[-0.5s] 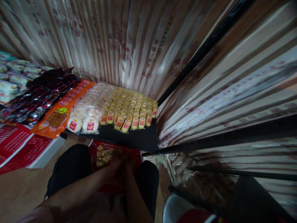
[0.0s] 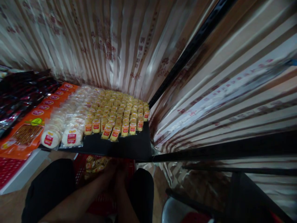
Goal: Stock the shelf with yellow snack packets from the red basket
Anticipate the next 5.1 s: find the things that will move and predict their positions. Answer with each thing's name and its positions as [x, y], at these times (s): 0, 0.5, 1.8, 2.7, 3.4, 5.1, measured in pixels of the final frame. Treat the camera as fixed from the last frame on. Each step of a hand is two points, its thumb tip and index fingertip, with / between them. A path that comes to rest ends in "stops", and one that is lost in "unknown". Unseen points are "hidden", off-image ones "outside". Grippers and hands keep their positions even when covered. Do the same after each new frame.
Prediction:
yellow snack packet with red label: hidden hidden [142, 126] [148, 117] stops
right hand: [119, 158]/[118, 156] [114, 171]/[114, 165] [144, 138]/[148, 128] [146, 127]/[148, 121] [144, 125]/[145, 121] unknown

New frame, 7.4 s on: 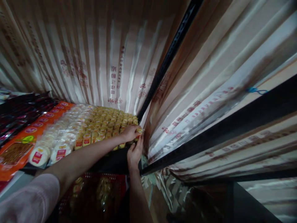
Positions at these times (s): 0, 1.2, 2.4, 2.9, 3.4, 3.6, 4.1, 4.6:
yellow snack packet with red label: hidden hidden hidden hidden hidden [97, 183] [88, 199] [115, 169]
left hand: [138, 132]/[141, 129] [136, 131]/[138, 131] [111, 186]/[113, 185] unknown

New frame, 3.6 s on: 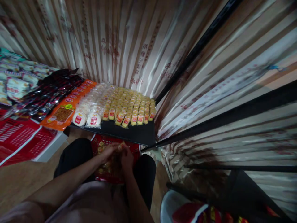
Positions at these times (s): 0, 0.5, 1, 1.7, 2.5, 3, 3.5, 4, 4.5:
yellow snack packet with red label: [121, 146] [119, 151] [137, 136] [155, 118] [152, 118] stops
left hand: [120, 149]/[121, 145] [116, 149]/[120, 149] [139, 133]/[141, 129] [156, 118]/[158, 116] [148, 118]/[150, 114] [147, 114]/[148, 113] [149, 116]/[149, 116] [149, 111]/[148, 111] [149, 111]/[149, 111]
right hand: [125, 151]/[123, 145] [122, 156]/[121, 145] [138, 139]/[141, 132] [151, 126]/[156, 120] [150, 126]/[153, 119] stops

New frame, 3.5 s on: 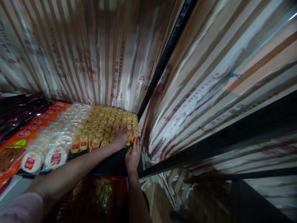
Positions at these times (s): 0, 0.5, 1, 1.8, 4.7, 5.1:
left hand: [129, 136]/[129, 137] [128, 130]/[128, 130] [128, 130]/[129, 130] [130, 132]/[131, 131] [93, 190]/[97, 184] [90, 195]/[85, 200]
right hand: [133, 149]/[135, 138] [132, 149]/[135, 138] [131, 149]/[134, 137] [132, 148]/[134, 137] [97, 194]/[94, 187] [90, 203]/[90, 190]

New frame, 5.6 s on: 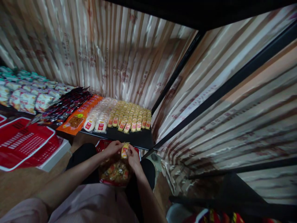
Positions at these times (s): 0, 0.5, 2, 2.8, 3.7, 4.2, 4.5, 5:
yellow snack packet with red label: [125, 151] [133, 142] [148, 126] [145, 125] stops
left hand: [125, 143]/[122, 148] [131, 146]/[128, 146] [147, 122]/[146, 122] [137, 134]/[141, 128] [137, 135]/[141, 129] [137, 135]/[141, 131] [134, 136]/[137, 129] [134, 136]/[136, 129]
right hand: [126, 150]/[125, 144] [136, 143]/[137, 141] [146, 129]/[148, 127] [146, 127]/[148, 126] stops

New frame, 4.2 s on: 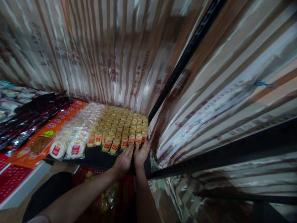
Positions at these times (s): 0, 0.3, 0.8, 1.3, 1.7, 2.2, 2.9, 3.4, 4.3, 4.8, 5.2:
yellow snack packet with red label: [115, 147] [115, 147] [115, 147] [115, 147] [115, 147] [114, 147] [124, 150] [142, 146] [146, 143] [146, 141] [146, 140]
left hand: [128, 156]/[133, 148] [122, 158]/[127, 147] [123, 158]/[126, 147] [124, 159]/[129, 150] [105, 160]/[108, 150] [103, 152]/[103, 144] [120, 155]/[121, 147] [141, 144]/[143, 140] [138, 147]/[143, 142] [138, 149]/[142, 144] [137, 150]/[142, 145]
right hand: [138, 142]/[144, 138] [138, 142]/[144, 138] [138, 142]/[143, 139] [142, 143]/[143, 139] [119, 152]/[121, 149] [112, 151]/[116, 147] [124, 156]/[127, 153] [141, 156]/[145, 149] [144, 153]/[146, 143] [143, 150]/[146, 141] [143, 150]/[145, 140]

